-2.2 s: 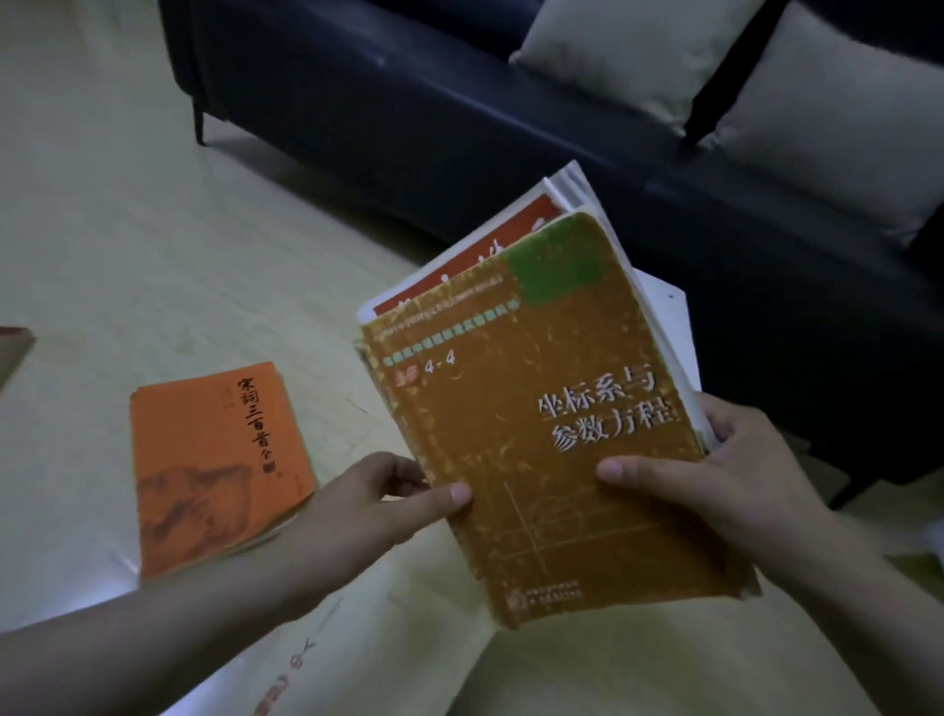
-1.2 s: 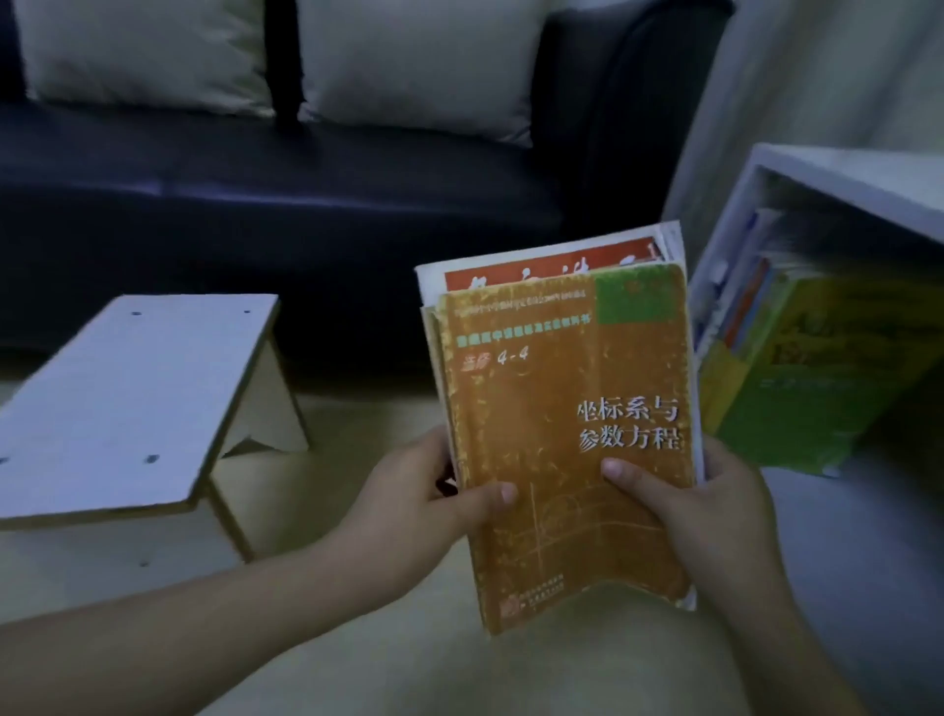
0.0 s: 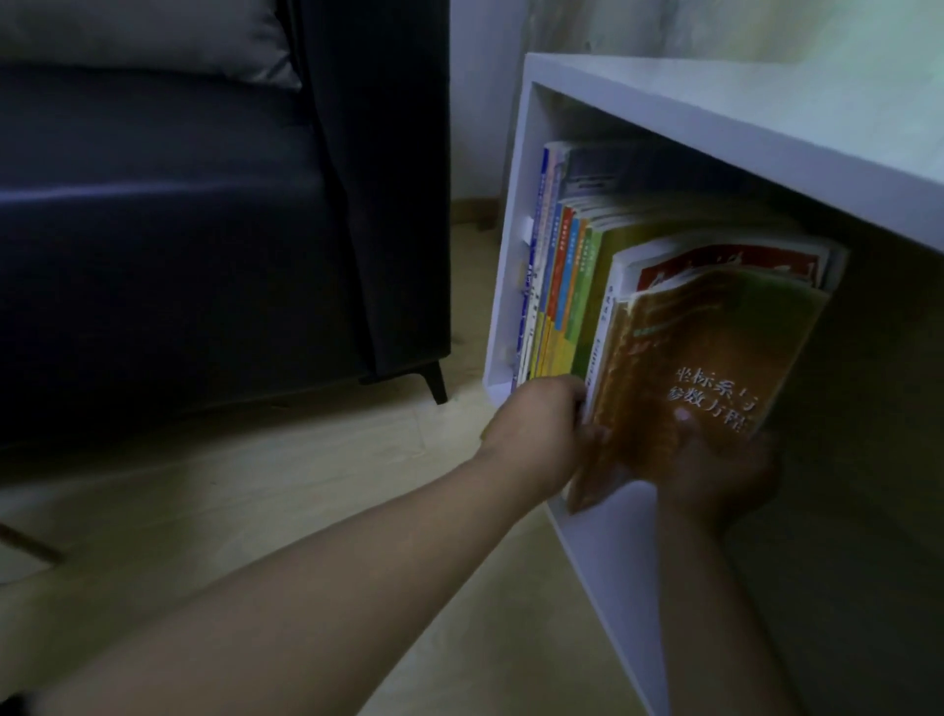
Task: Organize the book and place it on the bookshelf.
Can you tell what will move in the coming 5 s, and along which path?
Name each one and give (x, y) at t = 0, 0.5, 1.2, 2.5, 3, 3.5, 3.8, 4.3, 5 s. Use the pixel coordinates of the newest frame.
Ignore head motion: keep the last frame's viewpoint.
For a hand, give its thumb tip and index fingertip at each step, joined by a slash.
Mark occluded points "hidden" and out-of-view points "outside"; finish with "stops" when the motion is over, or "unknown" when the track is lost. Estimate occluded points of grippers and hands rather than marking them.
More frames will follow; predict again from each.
brown math textbook 4-4: (693, 381) (690, 354) (672, 353) (520, 525) hidden hidden hidden hidden hidden
bundle of red-white and brown books: (701, 260) (694, 248) (685, 247) (478, 460) hidden hidden hidden hidden hidden
left hand: (608, 426)/(592, 414) (608, 400)/(575, 397) (600, 405)/(550, 392) (48, 686)/(43, 646) unknown

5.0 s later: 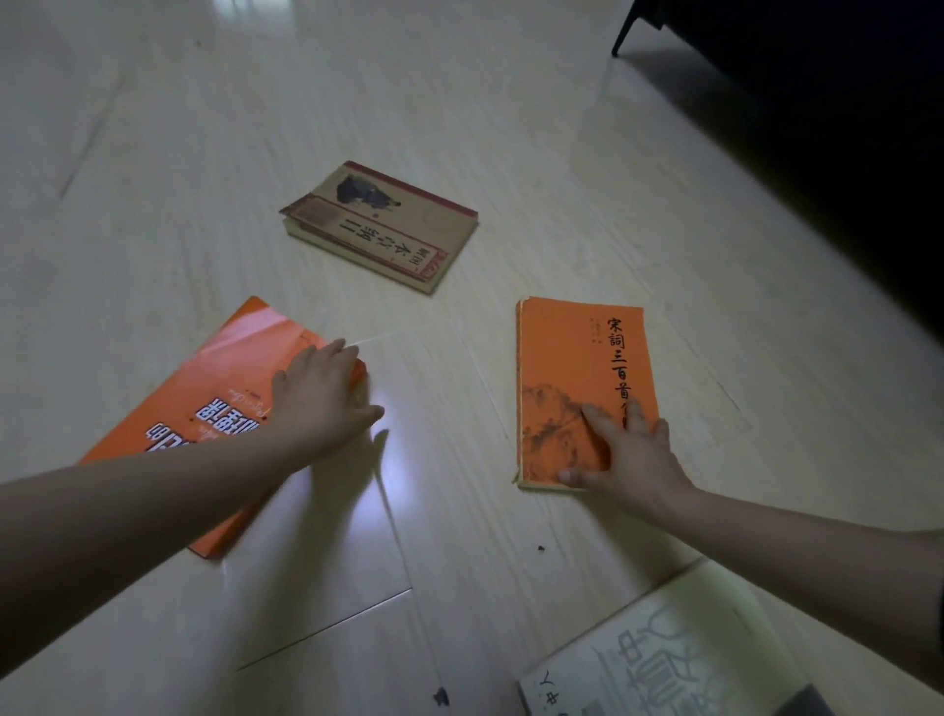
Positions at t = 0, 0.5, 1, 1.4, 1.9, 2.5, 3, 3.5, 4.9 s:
orange Song poetry book: (586, 393) (586, 393) (586, 393) (586, 393) (586, 393) (586, 393) (586, 393) (559, 503) hidden
orange physics book: (221, 421) (290, 444) (301, 456) (311, 468) (380, 449) (557, 438) (560, 422) (562, 418) outside
left hand: (379, 408)/(354, 345) (408, 521)/(434, 453) (356, 513)/(333, 521) (334, 501)/(318, 526) (377, 460)/(360, 483) (488, 454)/(488, 451) (489, 445)/(500, 421) (488, 415)/(498, 417) outside/(724, 672)
right hand: (556, 471)/(588, 396) (527, 490)/(550, 407) (425, 458)/(428, 381) (404, 480)/(433, 424) (454, 464)/(462, 441) (573, 459)/(590, 457) (578, 444)/(621, 419) (569, 411)/(600, 424) outside

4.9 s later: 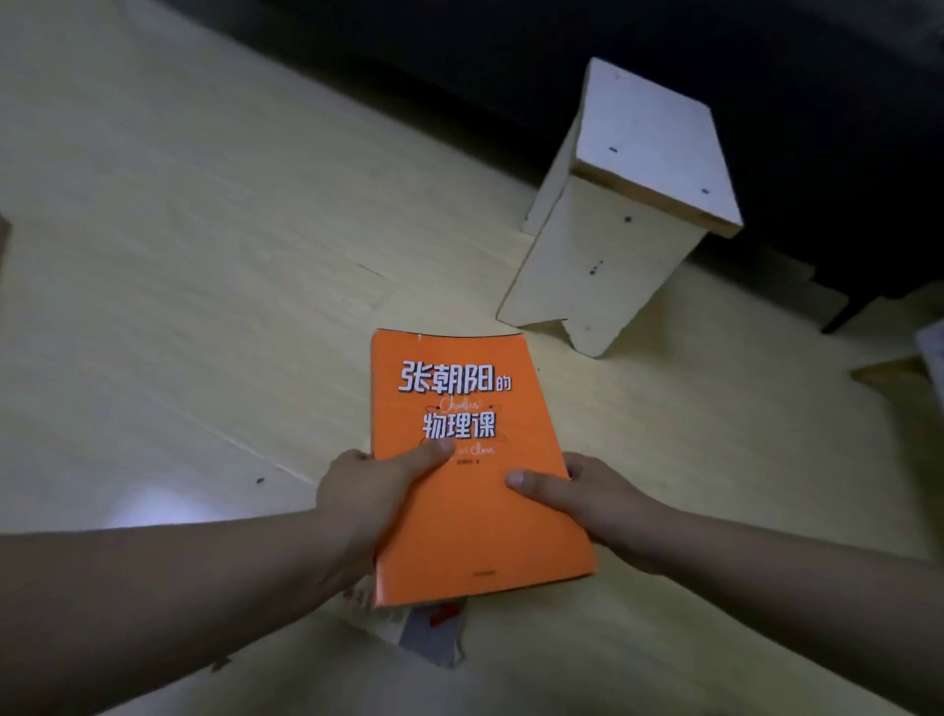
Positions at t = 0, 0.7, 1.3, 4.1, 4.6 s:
orange physics book: (472, 465) (715, 472) (826, 478) hidden (810, 509)
left hand: (459, 435)/(409, 455) (731, 456)/(646, 457) (844, 468)/(762, 452) unknown
right hand: (507, 476)/(508, 464) (760, 493)/(722, 486) (873, 515)/(837, 513) unknown

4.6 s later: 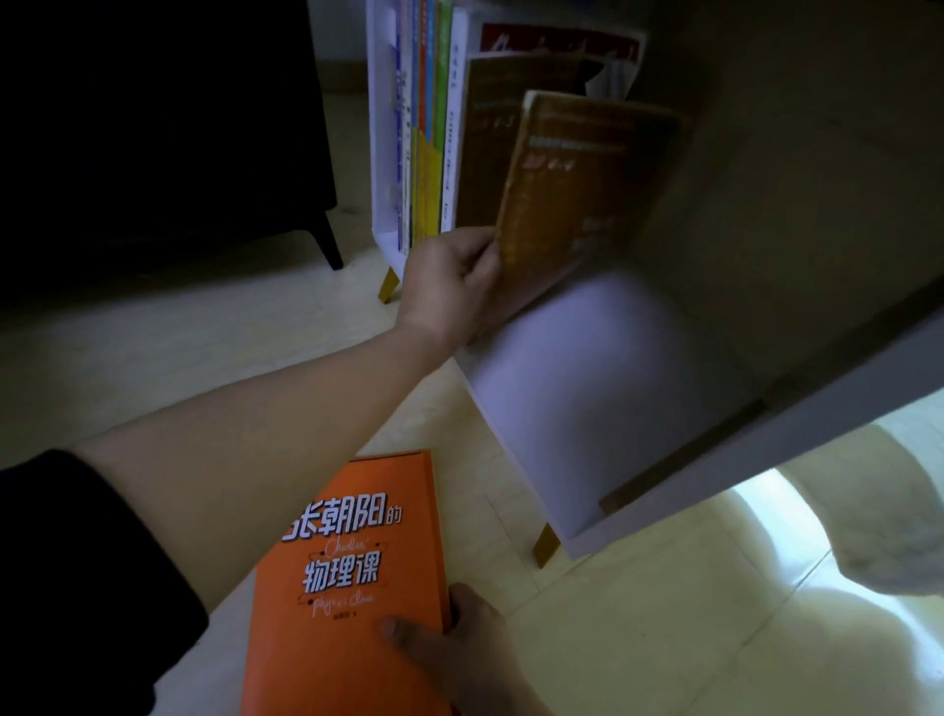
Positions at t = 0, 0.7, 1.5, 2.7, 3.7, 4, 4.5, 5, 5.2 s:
brown math textbook 4-4: (575, 207) (526, 207) (429, 119) stops
orange Song poetry book: hidden hidden hidden (393, 90) (529, 76) (533, 66) (537, 61) (549, 63) (549, 63)
orange physics book: (351, 590) (349, 604) (327, 630) (433, 303) (531, 228) (531, 206) (535, 208) (547, 218) (547, 218)
left hand: (483, 242)/(503, 262) (454, 243)/(443, 241) (276, 566)/(245, 550) (419, 336)/(393, 280) (511, 254)/(483, 201) (507, 228)/(482, 197) (463, 264)/(431, 250) (369, 344)/(355, 329) (309, 414)/(302, 391)
right hand: (380, 621)/(415, 604) (379, 616)/(417, 602) (381, 620)/(404, 595) (520, 319)/(561, 296) (491, 338)/(570, 304) (498, 317)/(569, 285) (521, 317)/(573, 305) (475, 338)/(498, 319) (434, 382)/(443, 351)

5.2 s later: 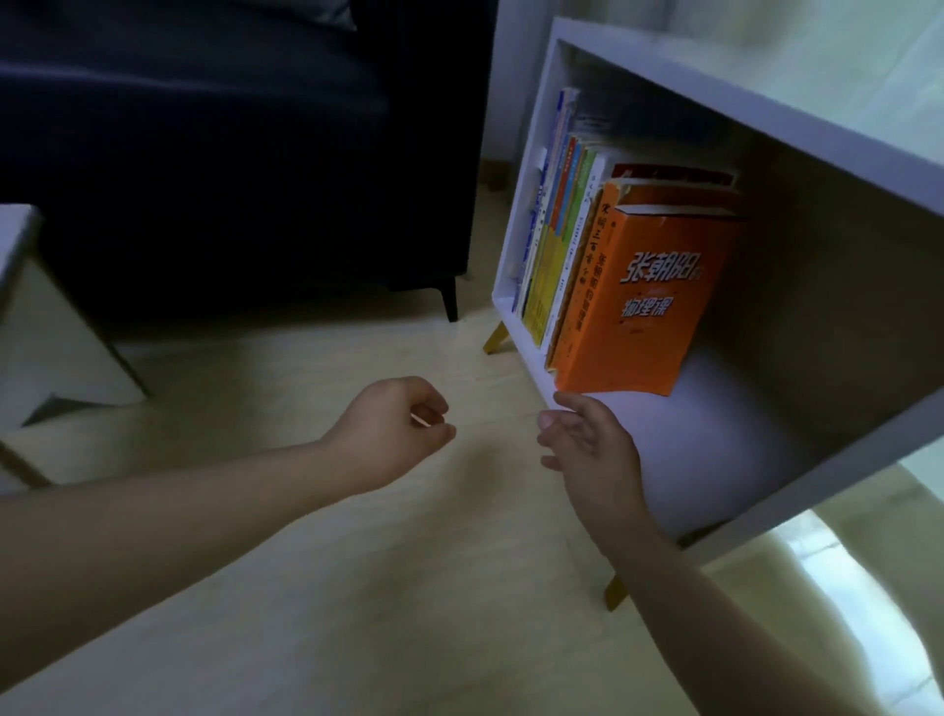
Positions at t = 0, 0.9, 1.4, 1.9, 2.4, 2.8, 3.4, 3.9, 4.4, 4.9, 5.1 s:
left hand: (451, 423)/(445, 407) outside unknown
right hand: (546, 414)/(554, 392) outside outside outside outside outside outside outside outside outside outside

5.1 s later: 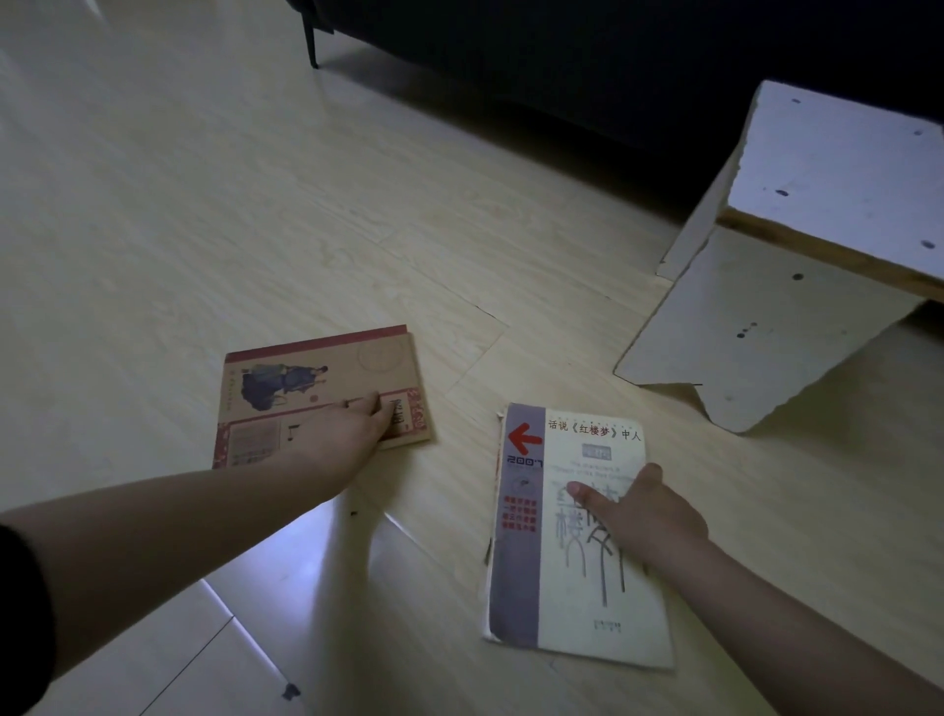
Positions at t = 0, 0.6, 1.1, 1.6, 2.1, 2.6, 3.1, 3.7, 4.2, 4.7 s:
tan herbal book with red trim: (322, 396) (329, 406) (356, 446) (375, 458) (393, 455) hidden hidden hidden hidden hidden
cream book with purple stripe: (578, 531) (568, 527) (550, 476) (538, 464) (549, 461) hidden hidden hidden hidden hidden
left hand: (377, 430)/(390, 390) (344, 413)/(328, 357) (369, 418)/(313, 385) (370, 431)/(359, 431) (400, 431)/(381, 427) unknown
right hand: (571, 479)/(637, 485) (549, 497)/(625, 474) (538, 445)/(609, 440) (552, 448)/(550, 440) (562, 446)/(581, 426) unknown

